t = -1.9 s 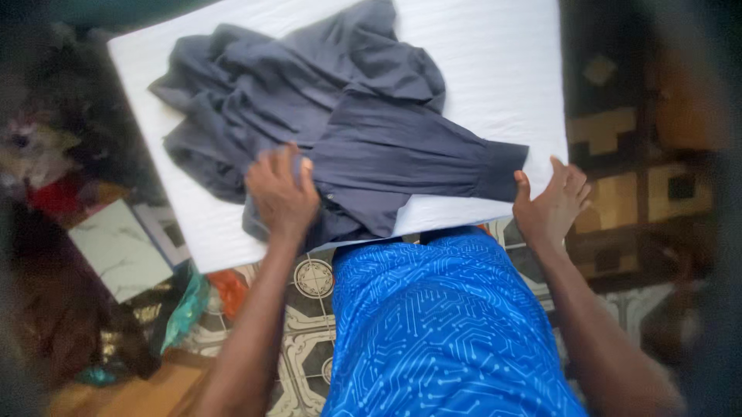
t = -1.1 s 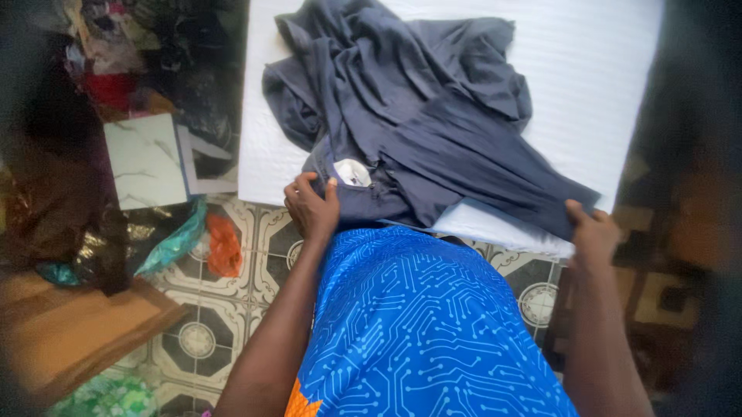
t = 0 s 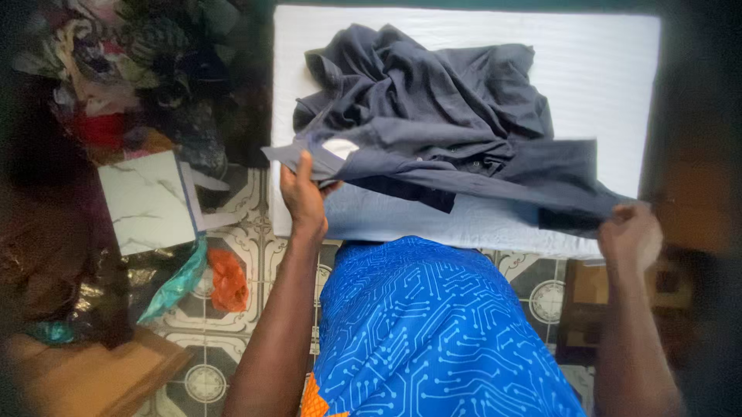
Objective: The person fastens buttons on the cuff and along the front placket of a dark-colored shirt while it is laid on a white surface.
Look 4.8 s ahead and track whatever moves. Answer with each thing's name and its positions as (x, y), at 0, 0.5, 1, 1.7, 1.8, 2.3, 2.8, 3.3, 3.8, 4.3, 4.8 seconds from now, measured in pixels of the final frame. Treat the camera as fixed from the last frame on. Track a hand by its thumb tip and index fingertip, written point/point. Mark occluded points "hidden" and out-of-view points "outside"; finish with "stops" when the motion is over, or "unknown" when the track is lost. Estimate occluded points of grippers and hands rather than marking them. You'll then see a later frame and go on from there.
dark gray button-up shirt: (429, 127) (439, 138) (437, 134) (436, 136) (435, 134) (437, 130) (436, 129) (433, 136) (431, 138) (451, 172) (464, 171)
left hand: (301, 152)/(304, 147) (353, 172)/(342, 165) (343, 172)/(327, 147) (385, 148)/(391, 130) (398, 156)/(409, 137) (417, 170)/(415, 151) (381, 169)/(389, 170) (347, 171)/(353, 182) (399, 182)/(396, 166) (371, 224)/(378, 204) (245, 119)/(242, 116)
right hand: (612, 226)/(617, 210) (427, 183)/(426, 173) (410, 191)/(415, 178) (442, 180)/(445, 175) (431, 162)/(435, 157) (421, 143)/(432, 142) (421, 165)/(420, 148) (409, 174)/(411, 163) (413, 181)/(407, 174) (466, 158)/(452, 139) (617, 149)/(623, 136)

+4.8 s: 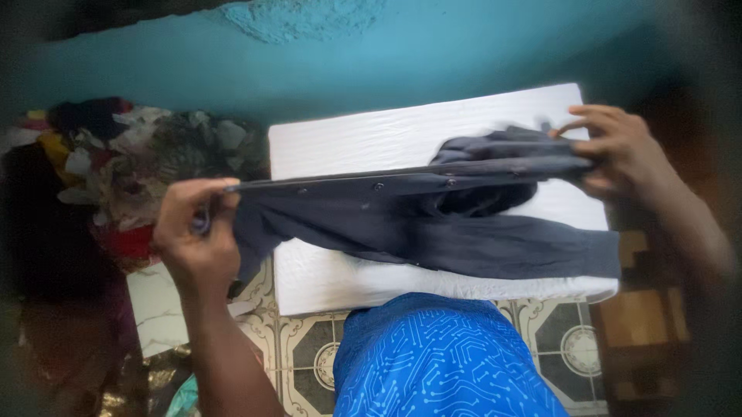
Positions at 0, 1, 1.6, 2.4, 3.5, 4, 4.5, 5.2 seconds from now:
dark gray button-up shirt: (423, 208) (382, 170) (386, 170) (372, 193) (377, 192) (389, 190) (390, 191) (393, 195)
left hand: (235, 193)/(232, 190) (249, 39)/(251, 49) (407, 214)/(382, 218) (358, 236)/(335, 224) (409, 215)/(408, 200) (418, 237)/(411, 183) (420, 237)/(406, 182) (412, 186)/(411, 181)
right hand: (561, 172)/(562, 161) (462, 226)/(467, 204) (434, 245)/(444, 228) (446, 231)/(455, 222) (436, 244)/(441, 243) (451, 264)/(460, 260) (499, 252)/(502, 252) (508, 252)/(511, 246)

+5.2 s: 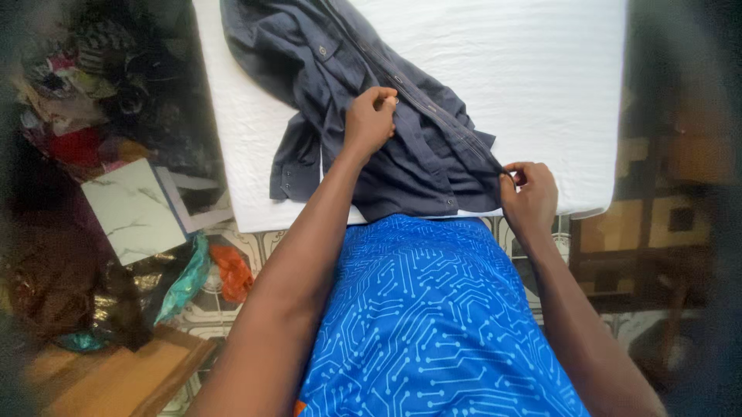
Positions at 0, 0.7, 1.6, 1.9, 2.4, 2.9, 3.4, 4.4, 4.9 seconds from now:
dark gray button-up shirt: (371, 110) (369, 107) (364, 114) (365, 113) (362, 112) (365, 104) (356, 97) (355, 100) (352, 103)
left hand: (394, 97)/(393, 91) (396, 78)/(395, 76) (384, 65)/(381, 61) (382, 65)/(381, 63) (369, 40)/(365, 35) (385, 32)/(376, 20) (392, 137)/(388, 114) (388, 165)/(398, 158) (400, 148)/(405, 137)
right hand: (502, 178)/(506, 171) (463, 222)/(456, 213) (464, 236)/(456, 227) (478, 239)/(471, 228) (447, 227)/(443, 216) (435, 224)/(443, 215) (405, 155)/(407, 127) (460, 169)/(465, 154) (453, 175)/(459, 162)

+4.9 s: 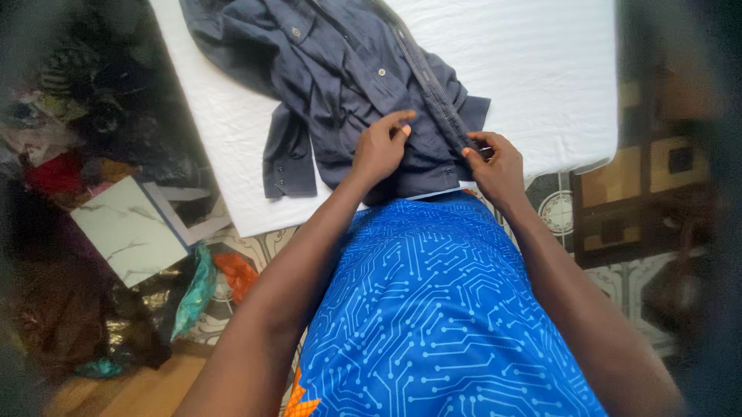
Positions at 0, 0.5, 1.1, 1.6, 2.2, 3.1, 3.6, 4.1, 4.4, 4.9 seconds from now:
left hand: (408, 128)/(412, 117) (397, 124)/(407, 107) (401, 127)/(406, 106) (401, 126)/(405, 104) (407, 123)/(404, 107) (316, 67)/(311, 68) (316, 80)/(310, 71) (354, 107)/(355, 90) (391, 126)/(394, 114) (444, 169)/(440, 159)
right hand: (466, 150)/(471, 136) (476, 171)/(478, 150) (463, 163)/(471, 150) (474, 160)/(481, 152) (454, 184)/(454, 169) (476, 140)/(486, 125) (421, 138)/(435, 125) (473, 166)/(477, 165) (483, 136)/(492, 132) (490, 160)/(497, 149)

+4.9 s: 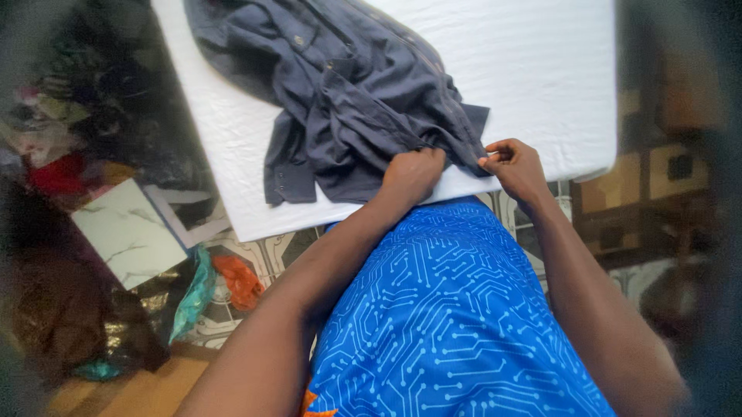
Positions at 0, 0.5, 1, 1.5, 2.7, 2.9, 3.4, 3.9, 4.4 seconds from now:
left hand: (436, 172)/(432, 163) (437, 184)/(434, 177) (432, 107)/(410, 105) (431, 91)/(428, 93) (364, 91)/(354, 85) (367, 89)/(357, 85) (396, 60)/(392, 60) (362, 4)/(361, 14) (309, 49)/(302, 50)
right hand: (481, 163)/(488, 152) (452, 169)/(454, 162) (448, 179)/(447, 173) (458, 187)/(447, 180) (441, 186)/(444, 179) (415, 164)/(413, 145) (404, 147)/(406, 135) (413, 143)/(405, 125) (406, 141)/(370, 116)

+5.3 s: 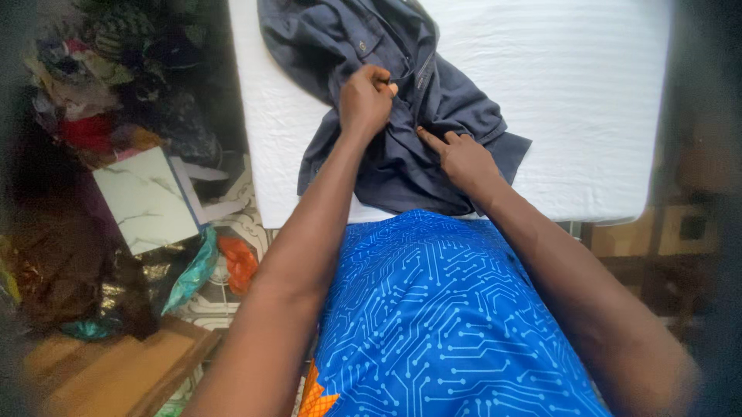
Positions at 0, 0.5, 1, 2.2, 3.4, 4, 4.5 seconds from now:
dark gray button-up shirt: (394, 102) (387, 98) (382, 92) (393, 84) (386, 98) stops
left hand: (393, 85)/(384, 76) (392, 93)/(387, 89) (399, 105)/(388, 104) (419, 82)/(404, 78) (421, 81)/(419, 79) (418, 79)/(420, 83) (419, 83)/(414, 78)
right hand: (447, 154)/(417, 128) (427, 107)/(433, 100) (422, 84)/(433, 86) (442, 76)/(448, 71) (432, 87)/(429, 79) (425, 95)/(427, 89) (425, 86)/(430, 86)

